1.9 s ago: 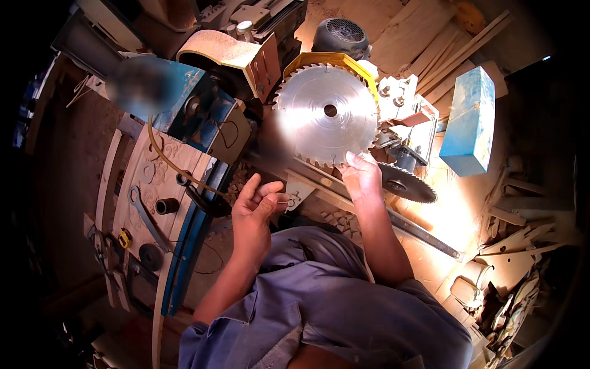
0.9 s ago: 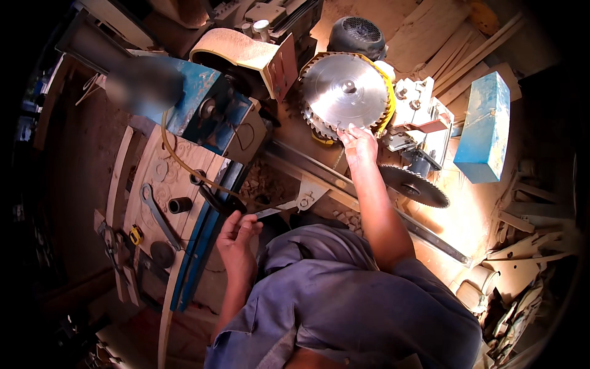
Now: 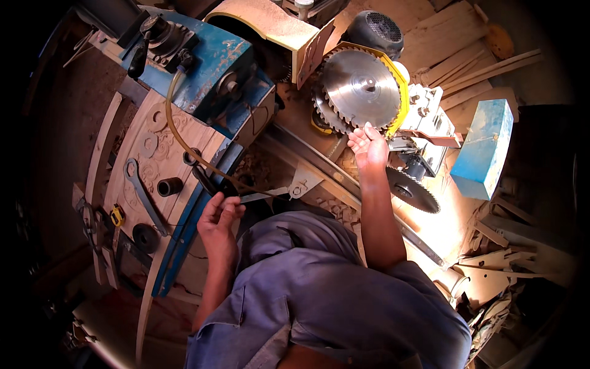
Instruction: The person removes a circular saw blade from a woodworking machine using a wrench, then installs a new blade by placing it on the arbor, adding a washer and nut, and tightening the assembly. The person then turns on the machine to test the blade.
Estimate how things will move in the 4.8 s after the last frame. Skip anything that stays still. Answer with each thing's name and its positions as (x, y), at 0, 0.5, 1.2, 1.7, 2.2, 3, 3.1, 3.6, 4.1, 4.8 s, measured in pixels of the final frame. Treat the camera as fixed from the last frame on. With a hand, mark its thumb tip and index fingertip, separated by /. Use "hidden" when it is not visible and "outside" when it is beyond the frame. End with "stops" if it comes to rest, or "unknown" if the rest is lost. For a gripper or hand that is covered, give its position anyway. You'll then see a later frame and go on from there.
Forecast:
silver circular saw blade: (360, 88) (348, 100) stops
thin grey washer: (149, 145) (149, 145) (149, 145) (149, 140) (154, 119) (87, 85) (61, 58) hidden hidden (100, 32)
thick tan spacer washer: (158, 117) (158, 117) (158, 117) (158, 117) (158, 117) (89, 84) (63, 58) hidden hidden (100, 35)
left hand: (228, 204)/(225, 193) (221, 198)/(217, 188) (161, 194)/(156, 188) (157, 142)/(145, 127) (152, 115)/(151, 109) (93, 78)/(86, 72) (70, 47)/(67, 44) unknown
right hand: (368, 125)/(363, 126) (357, 148)/(353, 149) (341, 172)/(337, 168) (322, 182)/(320, 177) (320, 193)/(318, 187) (311, 199)/(311, 191) (311, 197)/(311, 190) (322, 202)/(321, 193) stops

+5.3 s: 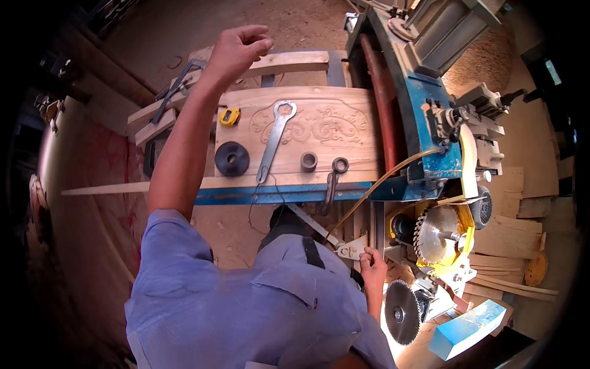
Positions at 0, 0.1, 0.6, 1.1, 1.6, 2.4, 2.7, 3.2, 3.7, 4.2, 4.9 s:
dark round blade flange: (231, 159) (231, 159) (236, 157) (229, 159) (285, 231) (457, 230) (451, 232) (442, 234) stops
dark metal spacer sleeve: (309, 161) (309, 161) (309, 161) (309, 161) (309, 161) (309, 161) (309, 161) (309, 161) (308, 162) (314, 184) (462, 238)
left hand: (269, 40)/(262, 29) (229, 68)/(224, 53) (246, 175)/(236, 142) (234, 175)/(233, 139) (272, 243)/(296, 208) (292, 243)/(301, 232) (282, 247)/(289, 235) (242, 186)/(242, 175) (249, 165)/(244, 148) (249, 165)/(247, 152) (238, 157)/(237, 146)
right hand: (364, 258)/(366, 250) (360, 254)/(361, 244) (322, 246)/(321, 235) (262, 238)/(268, 227) (313, 226)/(298, 204) (449, 234)/(467, 219) (441, 236)/(465, 219) (413, 263)/(423, 256) (311, 172)/(313, 149) (307, 187)/(320, 173) (456, 241)/(466, 236)

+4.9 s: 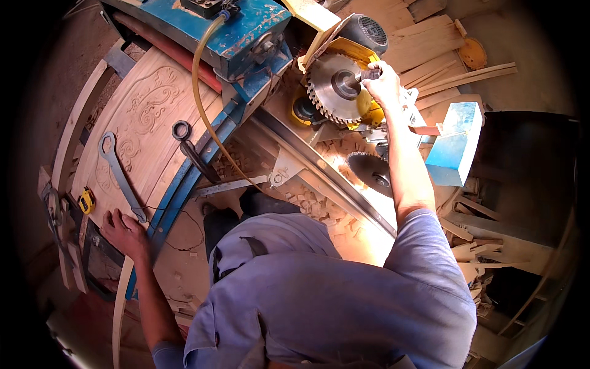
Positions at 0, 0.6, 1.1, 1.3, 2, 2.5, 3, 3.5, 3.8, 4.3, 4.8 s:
dark metal spacer sleeve: (370, 74) (365, 73) (364, 76) (365, 75) (361, 79) (357, 80) stops
dark metal arbor nut: (182, 130) (182, 130) (182, 130) (182, 130) (182, 130) (182, 130) (182, 130) (182, 130) (181, 131) (184, 130) (251, 151)
right hand: (367, 81)/(372, 69) (362, 79)/(363, 65) (364, 82)/(362, 65) (364, 81)/(361, 65) (357, 87)/(359, 67) (359, 86)/(360, 65) (361, 83)/(364, 73) (247, 152)/(234, 145) (190, 132)/(173, 126) (186, 136)/(180, 125) (272, 140)/(245, 141)

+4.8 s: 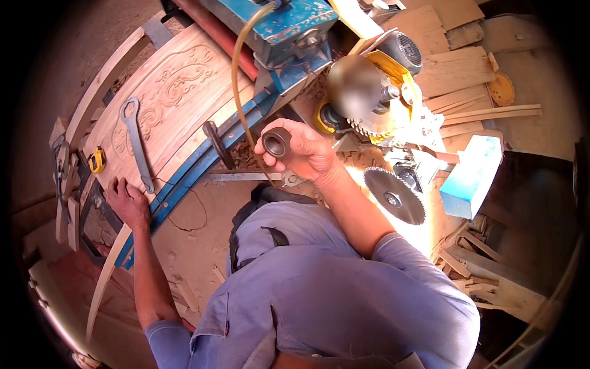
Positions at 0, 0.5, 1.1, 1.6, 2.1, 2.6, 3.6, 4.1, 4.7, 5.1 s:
dark metal arbor nut: (276, 142) (398, 96) (395, 93) (393, 87) (393, 87) (397, 87) (394, 88) (396, 89) stops
right hand: (299, 134)/(271, 131) (394, 99)/(403, 87) (388, 92)/(401, 88) (389, 90)/(399, 84) (393, 90)/(402, 86) (397, 90)/(407, 85) (397, 90)/(408, 81) (398, 92)/(409, 81) (395, 92)/(407, 79) (396, 89)/(408, 74)

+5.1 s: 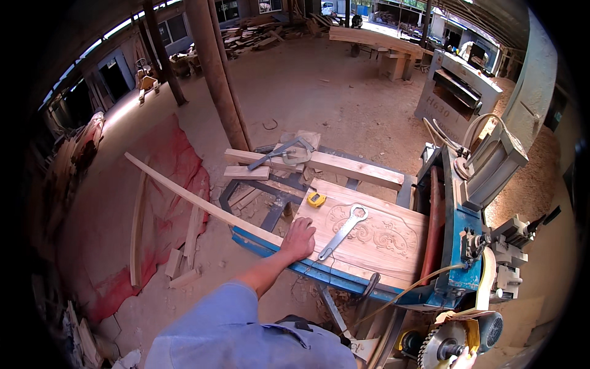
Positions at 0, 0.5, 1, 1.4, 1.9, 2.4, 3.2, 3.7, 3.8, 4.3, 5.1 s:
flat silver ring wrench: (342, 232) (342, 232) (342, 232) (342, 232) (338, 226) (345, 288) outside outside (437, 367) (442, 364) (445, 343)
left hand: (311, 238)/(314, 231) (310, 238)/(313, 231) (309, 239)/(312, 232) (308, 243)/(313, 234) (313, 239)/(321, 236) (306, 326)/(314, 326) (412, 335)/(414, 338) unknown
right hand: (463, 349)/(478, 343) (463, 350)/(476, 342) (422, 350)/(432, 344) (339, 270)/(348, 259) (322, 236)/(330, 234) (321, 314)/(331, 299) outside outside outside (436, 368)/(430, 368) (443, 343)/(441, 337)

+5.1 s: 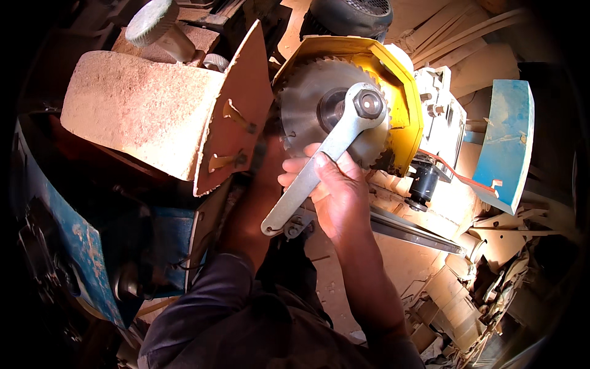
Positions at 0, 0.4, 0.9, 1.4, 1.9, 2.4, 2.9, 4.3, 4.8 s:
flat silver ring wrench: (325, 157) (357, 150) (385, 152) (345, 163) (326, 151) (324, 146) (386, 164) (367, 161) (353, 152)
right hand: (323, 155)/(308, 147) (350, 170)/(339, 162) (392, 164)/(385, 167) (348, 164)/(335, 165) (319, 150)/(306, 142) (311, 144)/(306, 133) (384, 172)/(372, 173) (365, 199)/(350, 205) (334, 199)/(318, 196)

